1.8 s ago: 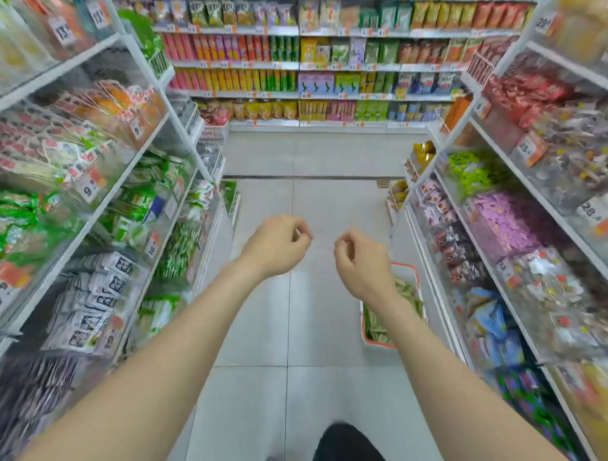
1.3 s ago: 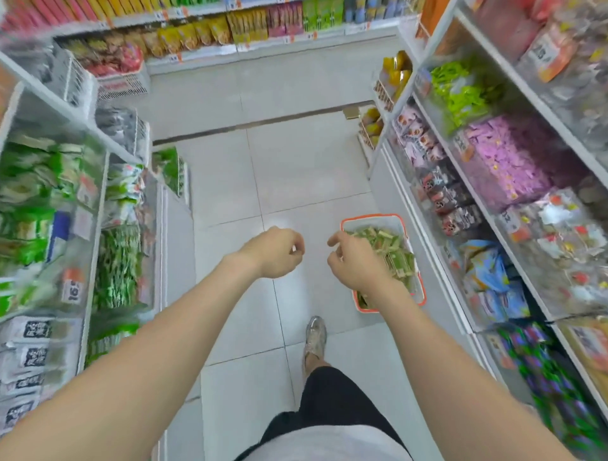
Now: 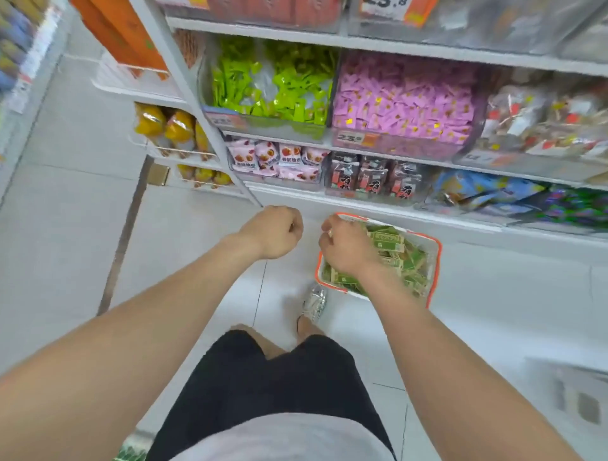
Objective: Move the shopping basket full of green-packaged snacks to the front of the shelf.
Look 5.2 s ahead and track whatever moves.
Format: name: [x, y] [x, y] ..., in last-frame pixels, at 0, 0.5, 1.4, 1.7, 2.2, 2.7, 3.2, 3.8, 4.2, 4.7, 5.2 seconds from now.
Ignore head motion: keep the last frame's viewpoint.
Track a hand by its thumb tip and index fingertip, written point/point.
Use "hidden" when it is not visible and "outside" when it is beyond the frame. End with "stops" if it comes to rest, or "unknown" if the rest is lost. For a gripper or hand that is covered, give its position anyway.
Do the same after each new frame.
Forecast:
white shopping basket with orange handles: [380, 261] [380, 261] [379, 260] [380, 258] [377, 259] [374, 259] [383, 259] [419, 299] [523, 374] outside outside
left hand: [292, 230]/[295, 236] [326, 233]/[324, 236] [345, 266]/[345, 260] [362, 272]/[364, 266] [391, 282]/[389, 270] [395, 282]/[393, 272] [387, 261]/[391, 266] [436, 283]/[433, 286] [565, 363]/[563, 364] outside outside
right hand: [326, 234]/[326, 231] [346, 255]/[345, 258] [346, 273]/[347, 275] [381, 285]/[383, 285] [419, 304]/[418, 302] [429, 295]/[438, 291] [381, 277]/[375, 279] [459, 323]/[453, 318] outside outside outside

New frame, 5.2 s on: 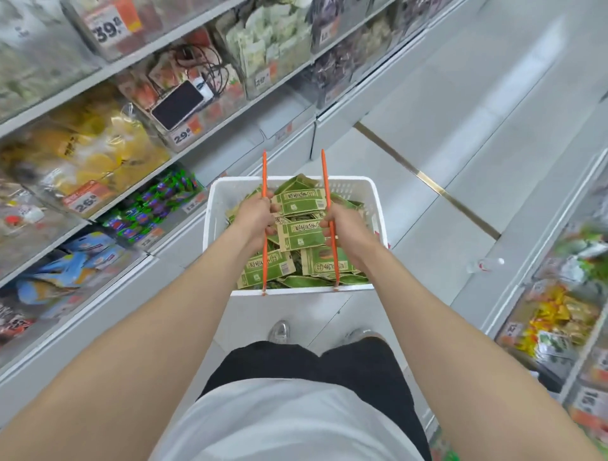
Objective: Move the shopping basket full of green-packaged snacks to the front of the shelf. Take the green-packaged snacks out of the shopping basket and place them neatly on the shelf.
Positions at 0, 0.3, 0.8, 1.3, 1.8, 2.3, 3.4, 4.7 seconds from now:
white shopping basket with orange handles: [295, 235] [316, 197] [307, 177] [300, 166] [309, 185] [297, 199] [285, 204] [285, 204]
left hand: [263, 212]/[275, 198] [298, 177]/[304, 158] [294, 149]/[297, 142] [292, 146]/[292, 140] [297, 182]/[297, 176] [283, 198]/[283, 195] [281, 193]/[283, 192] [270, 179]/[265, 183]
right hand: [327, 218]/[319, 218] [355, 175]/[348, 176] [342, 129]/[338, 130] [333, 120]/[330, 125] [326, 152]/[323, 157] [309, 179]/[302, 175] [299, 170]/[292, 172] [278, 174]/[274, 174]

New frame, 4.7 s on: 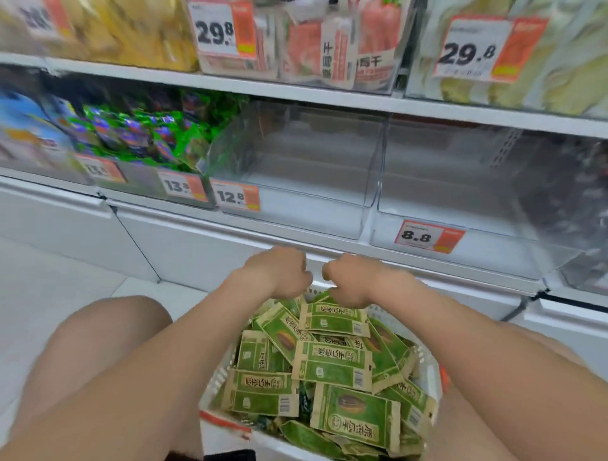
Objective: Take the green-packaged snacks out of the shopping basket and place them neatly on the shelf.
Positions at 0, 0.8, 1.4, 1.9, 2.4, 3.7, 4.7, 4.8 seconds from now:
green sunflower seed packet: [333, 365] [333, 365] [333, 365] [333, 365] [333, 365] [276, 291] [269, 188] [268, 185]
left hand: [307, 274]/[299, 273] [242, 203]/[257, 187] [229, 217]/[241, 203] [224, 220]/[243, 206] [238, 213]/[246, 194] [245, 254]/[258, 258] [270, 222]/[262, 190] [268, 222]/[261, 185]
right hand: [333, 285]/[333, 280] [309, 208]/[296, 198] [306, 225]/[287, 212] [306, 220]/[293, 210] [296, 215]/[289, 206] [275, 263]/[278, 282] [297, 159]/[290, 178] [294, 159]/[281, 180]

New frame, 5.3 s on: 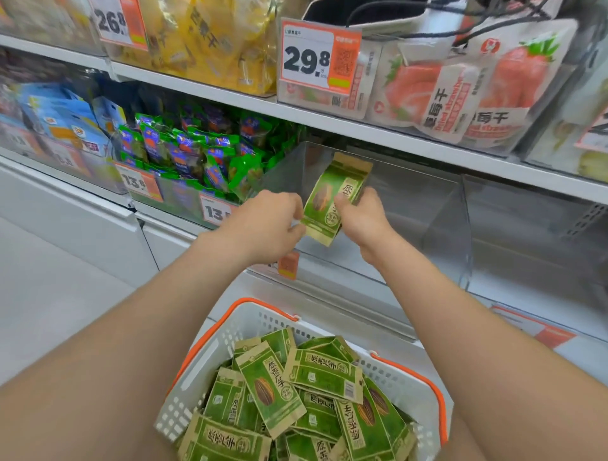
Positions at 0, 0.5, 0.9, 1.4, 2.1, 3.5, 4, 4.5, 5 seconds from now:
green sunflower seed packet: [335, 198] [321, 177] [316, 173] [322, 164] [322, 164] [322, 164] [322, 164] [322, 164] hidden
green sunflower seed packet: [324, 375] [324, 375] [324, 375] [324, 375] [331, 376] [327, 280] [329, 195] [315, 181] [314, 177]
left hand: [308, 225]/[299, 221] [304, 228]/[274, 241] [301, 229]/[274, 237] [312, 224]/[304, 228] [302, 396]/[328, 369] [304, 239]/[317, 258] [284, 198]/[290, 202] [314, 224]/[284, 245] [312, 228]/[289, 248]
right hand: [338, 193]/[343, 197] [325, 181]/[336, 173] [329, 181]/[340, 174] [322, 202]/[313, 203] [362, 366]/[379, 378] [343, 262]/[344, 276] [348, 173]/[348, 186] [321, 177]/[329, 174] [323, 196]/[321, 184]

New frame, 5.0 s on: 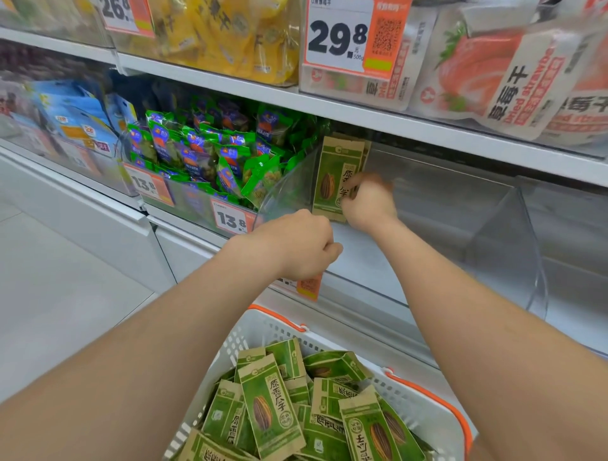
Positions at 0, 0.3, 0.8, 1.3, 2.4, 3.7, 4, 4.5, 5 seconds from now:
green sunflower seed packet: [371, 430] [371, 430] [371, 430] [367, 444] [341, 333] [338, 190] [334, 184] [333, 185] [366, 206]
left hand: [339, 240]/[311, 263] [337, 234]/[306, 255] [323, 296]/[319, 290] outside/[336, 443] [396, 383]/[392, 359] [327, 247]/[297, 260] [332, 242]/[299, 265] [337, 238]/[308, 262] [345, 394]/[324, 393]
right hand: [349, 200]/[347, 187] [341, 221]/[334, 200] [372, 254]/[361, 260] [407, 455]/outside [421, 359]/[442, 380] [361, 175]/[367, 181] [345, 180]/[359, 164] [343, 198]/[356, 198] [353, 316]/[391, 326]

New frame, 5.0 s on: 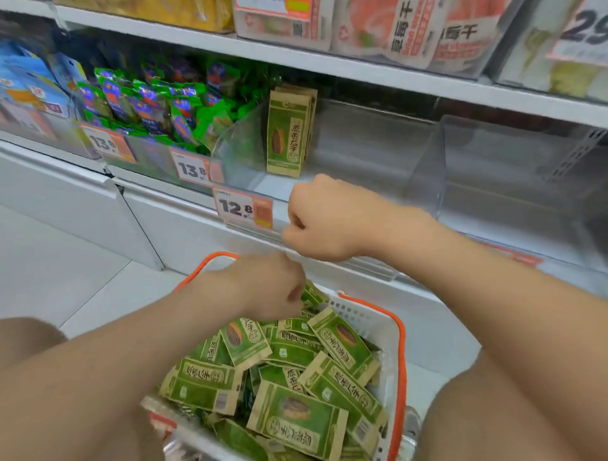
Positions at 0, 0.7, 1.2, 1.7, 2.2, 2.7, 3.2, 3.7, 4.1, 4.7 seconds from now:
green sunflower seed packet: [297, 419] [295, 424] [319, 289] [307, 180] [297, 106] [285, 140] stops
green sunflower seed packet: [245, 340] [245, 340] [245, 340] [245, 340] [245, 340] [245, 340] [245, 340] [245, 340] [247, 352] [264, 343]
left hand: [298, 299]/[281, 301] [288, 401]/[295, 388] [297, 286]/[310, 271] [321, 247]/[298, 168] [281, 183]/[256, 127] [266, 177]/[258, 192] [267, 177]/[258, 193] [275, 241]/[252, 250] [241, 339]/[268, 323] [265, 327]/[270, 320]
right hand: [292, 225]/[318, 225] [324, 321]/[339, 329] [332, 261]/[340, 259] [324, 148]/[330, 162] [312, 98]/[311, 115] [295, 137]/[301, 137] [288, 138]/[305, 139] [273, 180]/[271, 176] [301, 308]/[307, 310] [317, 293]/[315, 296]

